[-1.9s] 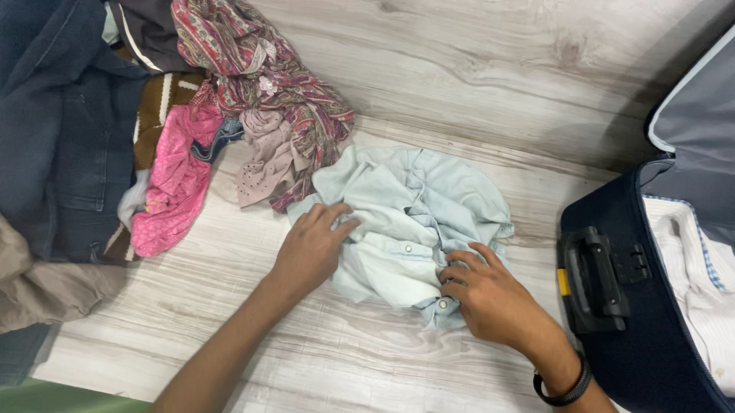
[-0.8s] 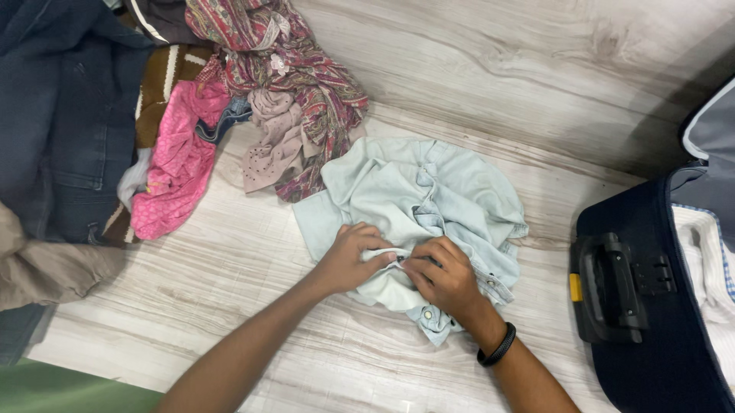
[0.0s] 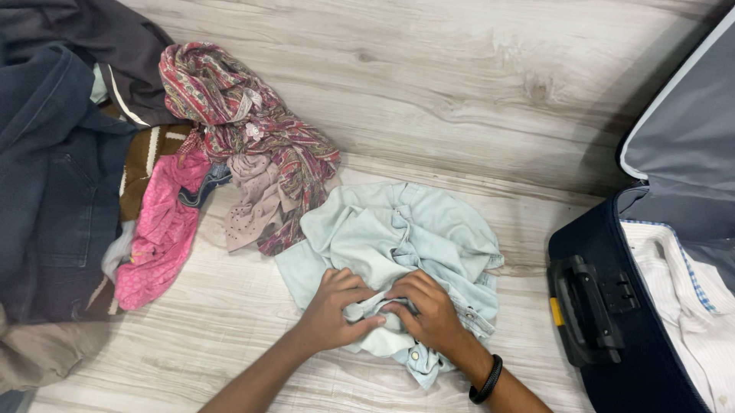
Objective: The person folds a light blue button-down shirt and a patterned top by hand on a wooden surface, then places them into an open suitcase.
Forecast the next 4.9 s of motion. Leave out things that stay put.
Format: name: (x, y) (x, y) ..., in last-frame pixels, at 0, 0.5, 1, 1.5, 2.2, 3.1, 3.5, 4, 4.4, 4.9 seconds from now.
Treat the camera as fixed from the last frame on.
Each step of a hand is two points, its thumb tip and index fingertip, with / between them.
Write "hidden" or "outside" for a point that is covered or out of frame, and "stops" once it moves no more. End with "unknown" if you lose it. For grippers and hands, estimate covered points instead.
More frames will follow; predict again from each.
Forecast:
light blue button-down shirt: (395, 270) (388, 270) (387, 271) (391, 276) (390, 276) (382, 280) stops
left hand: (382, 325)/(376, 298) (375, 313)/(374, 296) (372, 318)/(375, 302) (340, 293)/(339, 284) (318, 265)/(313, 260) (396, 294)/(390, 294) (397, 299)/(393, 292) (396, 302)/(391, 294) (400, 309)/(393, 291) (401, 314)/(393, 295)
right hand: (387, 308)/(390, 295) (386, 306)/(384, 294) (380, 309)/(390, 302) (466, 269)/(468, 256) (428, 328)/(426, 324) (409, 311)/(407, 302) (407, 308)/(408, 299) (407, 308)/(412, 303) (404, 310)/(402, 291) (404, 312)/(408, 300)

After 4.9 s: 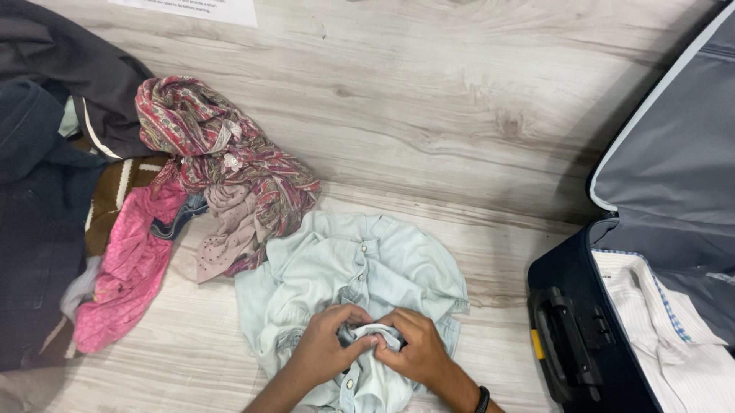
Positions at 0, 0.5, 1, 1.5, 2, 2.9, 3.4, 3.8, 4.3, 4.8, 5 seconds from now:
light blue button-down shirt: (354, 304) (354, 298) (354, 300) (360, 294) (367, 297) (366, 285) (382, 280) (383, 303) (380, 293) (385, 291) (377, 287)
left hand: (373, 342)/(366, 323) (373, 336)/(366, 322) (368, 329)/(364, 322) (369, 326)/(362, 306) (342, 332)/(341, 323) (358, 366)/(360, 321) (288, 290)/(286, 279) (287, 298)/(278, 294) (320, 310)/(323, 301) (326, 314)/(315, 300) (339, 332)/(341, 302)
right hand: (376, 340)/(381, 328) (378, 339)/(386, 330) (372, 333)/(378, 327) (405, 294)/(404, 292) (429, 302)/(440, 293) (402, 375)/(413, 301) (505, 297)/(494, 279) (477, 310)/(477, 290) (484, 330)/(468, 320) (486, 319)/(476, 295) (482, 299)/(461, 264)

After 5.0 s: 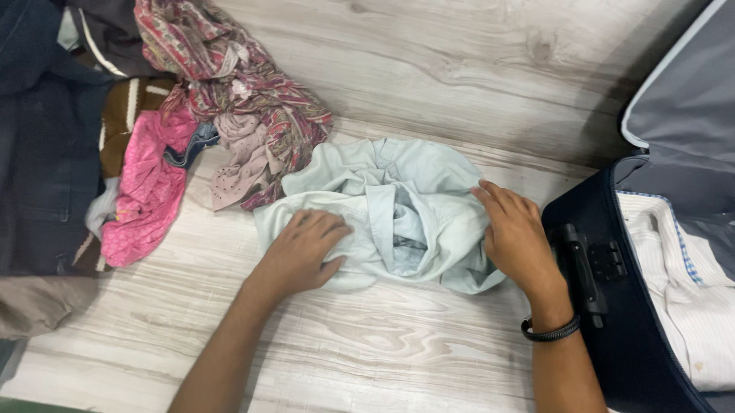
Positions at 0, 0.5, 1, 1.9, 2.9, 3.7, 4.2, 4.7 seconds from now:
light blue button-down shirt: (384, 216) (380, 217) (392, 222) (389, 223) (384, 224) (373, 224) (546, 231) (366, 201)
left hand: (345, 259)/(347, 231) (321, 260)/(316, 246) (312, 226)/(309, 220) (283, 230)/(296, 213) (262, 218)/(269, 205) (247, 248)/(244, 241) (434, 343)/(424, 318) (196, 261)/(179, 256)
right hand: (492, 229)/(472, 193) (511, 223)/(501, 213) (500, 251)/(498, 229) (511, 253)/(506, 233) (497, 234)/(508, 219) (481, 270)/(476, 252) (719, 26)/outside (276, 6)/outside

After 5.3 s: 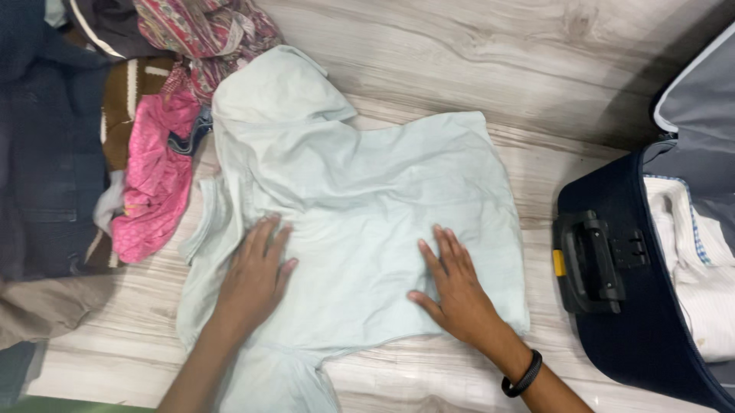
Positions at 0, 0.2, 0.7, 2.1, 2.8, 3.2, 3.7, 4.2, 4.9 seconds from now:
light blue button-down shirt: (356, 235) (366, 244) (352, 251) (355, 248) (357, 246) (350, 245) (343, 249) (341, 250) (350, 244)
left hand: (294, 259)/(285, 225) (285, 266)/(267, 224) (255, 276)/(225, 234) (285, 187)/(265, 158) (298, 227)/(284, 191) (300, 226)/(287, 191) (496, 254)/(535, 246) (492, 256)/(512, 258) (491, 217)/(498, 188)
right hand: (407, 293)/(421, 238) (438, 350)/(458, 286) (451, 203)/(471, 171) (446, 276)/(471, 233) (519, 259)/(530, 259) (504, 268)/(514, 255) (499, 282)/(515, 262) (514, 280)/(522, 276) (525, 281)/(541, 268)

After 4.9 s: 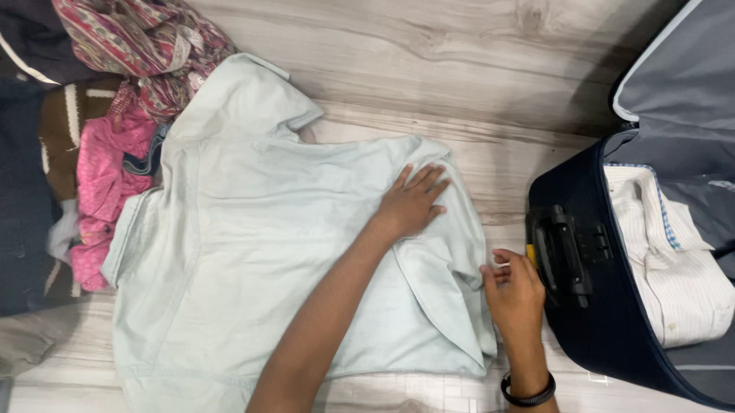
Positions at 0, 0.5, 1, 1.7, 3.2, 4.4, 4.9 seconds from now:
light blue button-down shirt: (304, 252) (297, 250) (294, 249) (300, 250) (303, 258) (315, 243) (323, 248)
left hand: (444, 209)/(448, 179) (370, 177)/(402, 164) (367, 156)/(370, 133) (367, 155)/(366, 130) (268, 232)/(269, 200) (149, 350)/(179, 322) (127, 404)/(138, 391)
right hand: (480, 271)/(494, 256) (452, 342)/(452, 324) (450, 317)/(457, 286) (473, 256)/(494, 234) (393, 249)/(410, 213) (414, 357)/(407, 330) (482, 341)/(481, 326)

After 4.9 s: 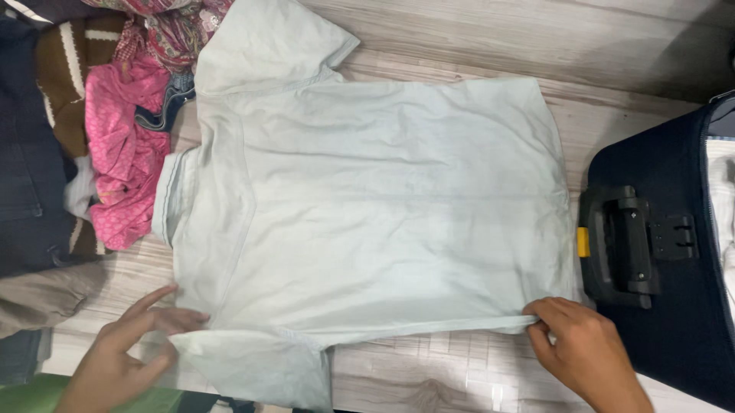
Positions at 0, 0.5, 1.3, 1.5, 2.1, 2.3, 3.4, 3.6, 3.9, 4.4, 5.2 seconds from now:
light blue button-down shirt: (362, 209) (360, 177) (352, 176) (351, 182) (348, 184) (347, 186) (347, 197) stops
left hand: (175, 346)/(184, 336) (194, 200)/(186, 192) (153, 238)/(147, 234) (156, 216)/(150, 215) (143, 204)/(142, 209) (150, 210)/(148, 212) (175, 227)/(157, 214) (175, 225)/(163, 214) (163, 222)/(155, 206) (163, 241)/(129, 217) (201, 247)/(154, 220)
right hand: (532, 321)/(532, 306) (537, 218)/(534, 187) (565, 194)/(568, 197) (529, 206)/(557, 196) (571, 276)/(569, 216) (573, 275)/(557, 233) (466, 278)/(478, 233) (347, 323)/(330, 288) (276, 278)/(279, 272) (314, 133)/(322, 125) (383, 236)/(352, 228)

